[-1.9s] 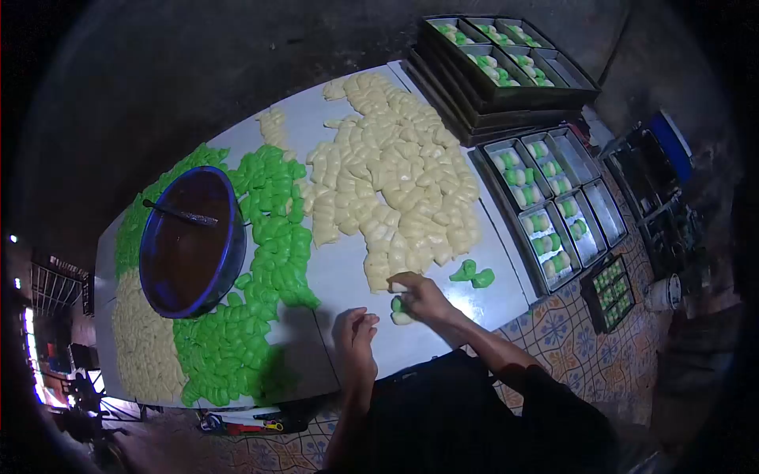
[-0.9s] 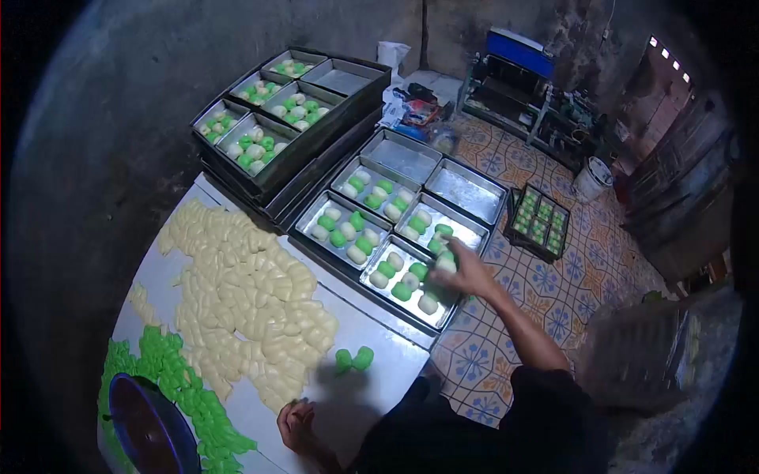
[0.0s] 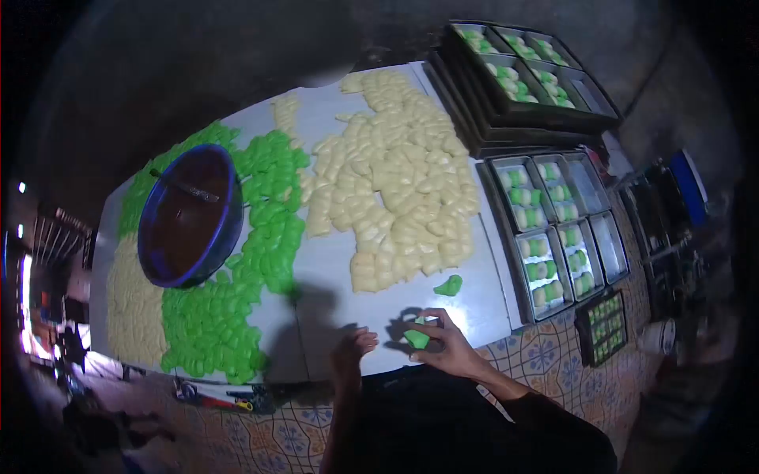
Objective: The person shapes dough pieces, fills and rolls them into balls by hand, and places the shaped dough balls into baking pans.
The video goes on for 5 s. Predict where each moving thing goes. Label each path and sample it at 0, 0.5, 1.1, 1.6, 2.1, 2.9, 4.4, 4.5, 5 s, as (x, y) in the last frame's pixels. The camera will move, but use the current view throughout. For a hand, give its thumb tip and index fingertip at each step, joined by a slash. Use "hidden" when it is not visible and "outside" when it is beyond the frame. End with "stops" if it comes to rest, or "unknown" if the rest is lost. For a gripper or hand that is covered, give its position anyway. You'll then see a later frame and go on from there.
green dough piece: (416, 338) (331, 333) (316, 300) (307, 277) (340, 318) (338, 325) stops
cream dough piece: hidden hidden hidden hidden hidden (340, 280) (210, 239) (214, 233) (289, 281)
left hand: (361, 340)/(367, 330) (307, 347)/(312, 335) (203, 207)/(220, 236) (290, 290)/(287, 274) (323, 320)/(327, 315) (335, 338)/(329, 320) (201, 204)/(214, 225) (200, 206)/(220, 234) (258, 284)/(284, 279)
right hand: (413, 355)/(412, 328) (300, 351)/(290, 330) (298, 295)/(304, 254) (308, 283)/(307, 272) (324, 323)/(319, 316) (327, 250)/(327, 246) (294, 289)/(309, 238) (297, 284)/(306, 239) (299, 290)/(299, 278)

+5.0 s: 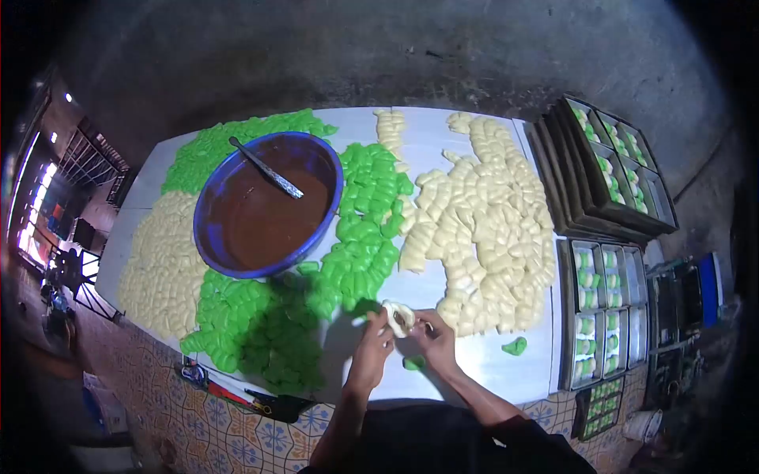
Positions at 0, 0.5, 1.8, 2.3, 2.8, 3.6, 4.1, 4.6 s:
cream dough piece: (398, 318) (414, 360) (412, 351) stops
cream dough piece: hidden hidden (408, 307) (440, 358) (430, 329) (389, 314) (417, 364) (417, 397)
left hand: (369, 315)/(385, 311) (412, 356)/(414, 359) (371, 344)/(374, 334) (431, 360)/(433, 348) (342, 341)/(415, 324) (361, 297)/(380, 294) (411, 364)/(413, 361) (405, 399)/(392, 382)
right hand: (409, 329)/(409, 316) (421, 364)/(417, 352) (401, 311)/(408, 301) (443, 360)/(440, 348) (442, 362)/(426, 304) (400, 318)/(393, 308) (422, 370)/(417, 361) (415, 403)/(417, 367)

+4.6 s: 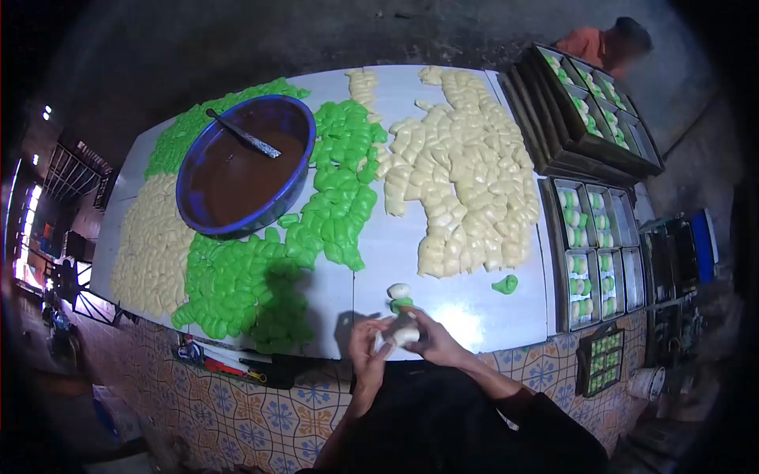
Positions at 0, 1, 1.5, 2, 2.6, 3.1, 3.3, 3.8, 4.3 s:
green dough piece: (402, 305) (559, 299) (634, 274) (637, 261) (643, 257) hidden hidden hidden hidden
green dough piece: (506, 284) (506, 284) (506, 284) (506, 284) (507, 282) (409, 293) (395, 290) (270, 193) (375, 251)
cream dough piece: (398, 292) (545, 294) (631, 272) hidden hidden hidden hidden hidden hidden
cream dough piece: (406, 337) (553, 308) hidden hidden hidden hidden hidden hidden hidden
left hand: (392, 339)/(377, 320) (477, 312)/(477, 307) (476, 283)/(476, 286) (464, 268)/(464, 272) (444, 294)/(445, 295) (410, 296)/(408, 289) (370, 292)/(378, 283) (269, 154)/(272, 172) (326, 244)/(360, 242)
right hand: (405, 344)/(402, 304) (562, 289)/(554, 274) (645, 268)/(647, 274) (630, 260)/(637, 260) (502, 294)/(505, 279) (418, 288)/(411, 275) (375, 304)/(366, 287) (389, 256)/(393, 213) (390, 257)/(385, 252)

